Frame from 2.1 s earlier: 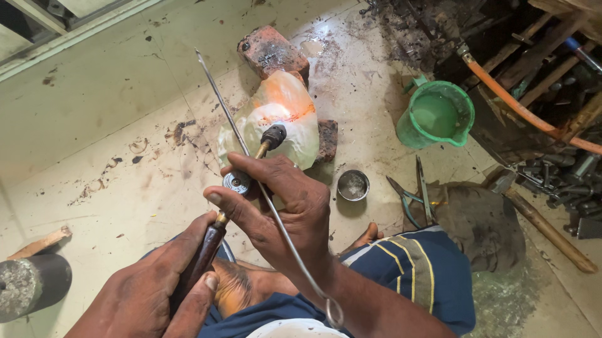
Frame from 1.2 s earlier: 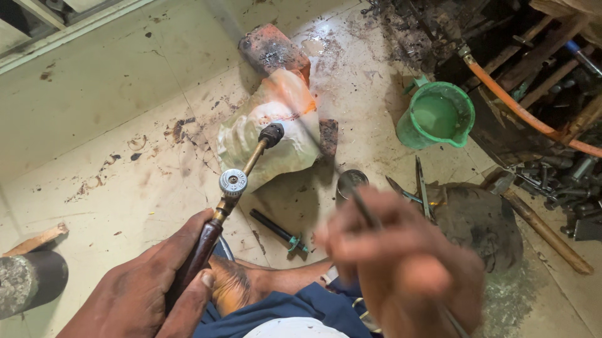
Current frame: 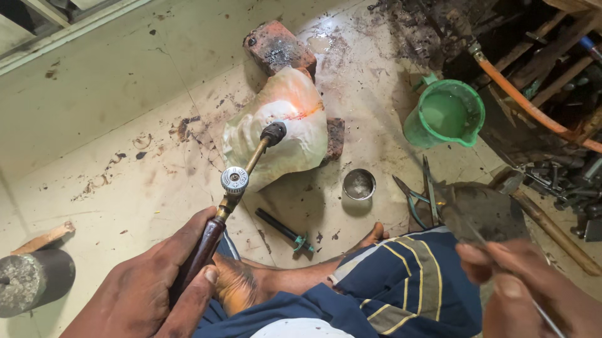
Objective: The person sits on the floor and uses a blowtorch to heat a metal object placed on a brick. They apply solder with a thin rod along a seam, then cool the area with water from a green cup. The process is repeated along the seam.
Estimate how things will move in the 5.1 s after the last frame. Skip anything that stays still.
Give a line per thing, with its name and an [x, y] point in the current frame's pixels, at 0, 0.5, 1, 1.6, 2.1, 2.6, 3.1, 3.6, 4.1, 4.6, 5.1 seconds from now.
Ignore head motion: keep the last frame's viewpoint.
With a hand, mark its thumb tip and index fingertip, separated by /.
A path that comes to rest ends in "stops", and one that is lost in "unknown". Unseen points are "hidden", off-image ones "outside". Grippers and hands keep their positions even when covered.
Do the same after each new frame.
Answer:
blowtorch with dark red handle: [223, 211] [220, 212] [221, 234] [224, 221] [220, 229] [217, 214] [221, 214] [216, 217] stops
thin metal rod with looped end: [466, 225] [427, 216] [273, 182] [267, 192] [269, 191] [420, 180] [440, 218] [395, 205] [391, 203] [385, 196] [386, 199]
right hand: [506, 284]/[495, 253] [413, 194]/[400, 182] [220, 216]/[241, 164] [217, 205]/[235, 168] [216, 212]/[239, 165] [428, 185]/[421, 168] [426, 200]/[418, 187] [396, 200]/[386, 186] [389, 194]/[381, 182] stops

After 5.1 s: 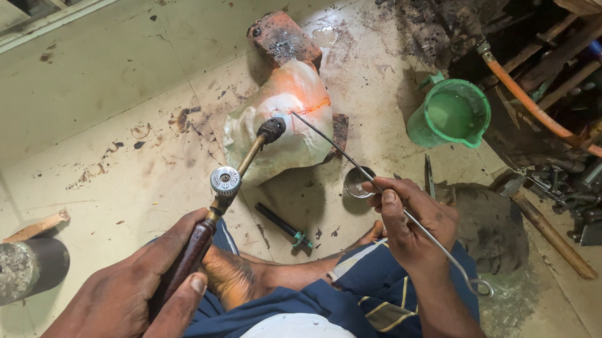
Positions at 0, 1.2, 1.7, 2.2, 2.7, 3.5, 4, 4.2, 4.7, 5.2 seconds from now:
blowtorch with dark red handle: [214, 212] [213, 235] [217, 223] [211, 219] stops
thin metal rod with looped end: [388, 197] [252, 180] [273, 181] [397, 220] [383, 211] [378, 208] [385, 210] stops
left hand: [195, 277]/[194, 216] [200, 291]/[194, 227] [195, 288]/[193, 226] [189, 286]/[191, 223] [188, 287]/[190, 224] [190, 289]/[191, 227] stops
right hand: [388, 191]/[378, 179] [207, 218]/[228, 180] [266, 210]/[257, 176] [399, 223]/[391, 207] [386, 211]/[380, 199] [379, 209]/[375, 197] [389, 209]/[383, 197] stops

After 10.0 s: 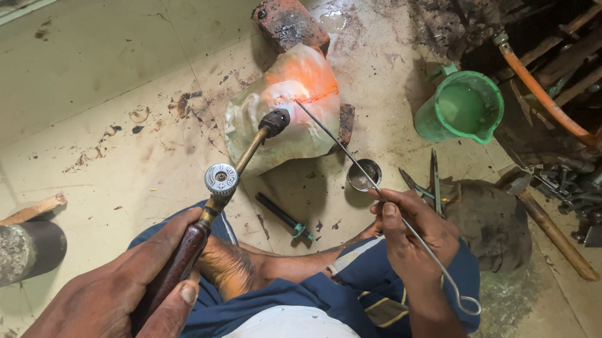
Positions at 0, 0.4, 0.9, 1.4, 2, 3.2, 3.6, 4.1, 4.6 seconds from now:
blowtorch with dark red handle: [209, 213] [208, 214] [208, 213] [188, 207] [199, 217] [200, 217] [197, 219] [200, 216] [187, 211]
left hand: [184, 283]/[186, 218] [182, 284]/[187, 219] [184, 284]/[187, 218] [168, 280]/[161, 213] [181, 291]/[175, 220] [175, 293]/[175, 222] [176, 293]/[175, 223] [176, 291]/[172, 224] [164, 283]/[165, 217]

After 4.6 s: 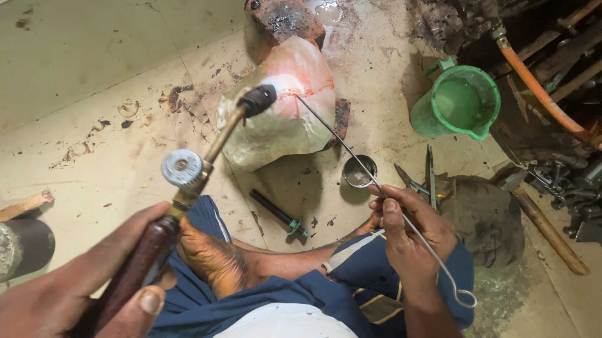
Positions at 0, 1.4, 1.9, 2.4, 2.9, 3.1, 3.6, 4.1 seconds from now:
blowtorch with dark red handle: [177, 208] [194, 216] [194, 217] [168, 206] [174, 216] [183, 220] stops
left hand: [153, 283]/[154, 214] [168, 293]/[165, 224] [173, 293]/[165, 226] [146, 277]/[141, 212] [153, 287]/[146, 226] [161, 292]/[155, 226] stops

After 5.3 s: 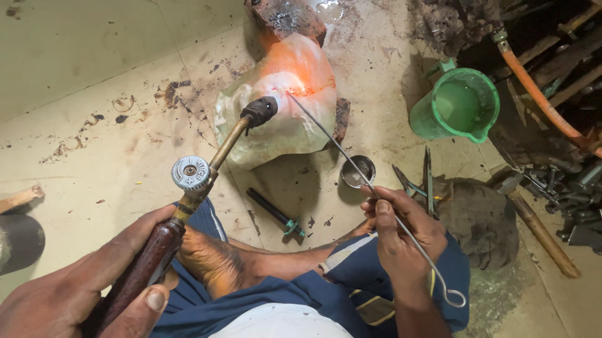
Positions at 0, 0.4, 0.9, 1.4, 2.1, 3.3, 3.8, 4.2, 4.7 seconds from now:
blowtorch with dark red handle: [182, 212] [189, 212] [188, 210] [195, 212] [191, 211] [190, 214] [182, 211] [169, 212] [196, 221]
thin metal rod with looped end: [375, 195] [382, 195] [383, 195] [387, 196] [384, 195] [383, 195] [385, 194] [388, 198] [388, 199]
left hand: [159, 287]/[153, 217] [165, 288]/[157, 219] [164, 285]/[160, 215] [168, 289]/[165, 218] [165, 286]/[162, 217] [169, 289]/[162, 220] [159, 286]/[153, 220] [153, 283]/[149, 217] [167, 298]/[167, 226]
right hand: [385, 201]/[379, 187] [391, 201]/[387, 187] [392, 202]/[388, 187] stops

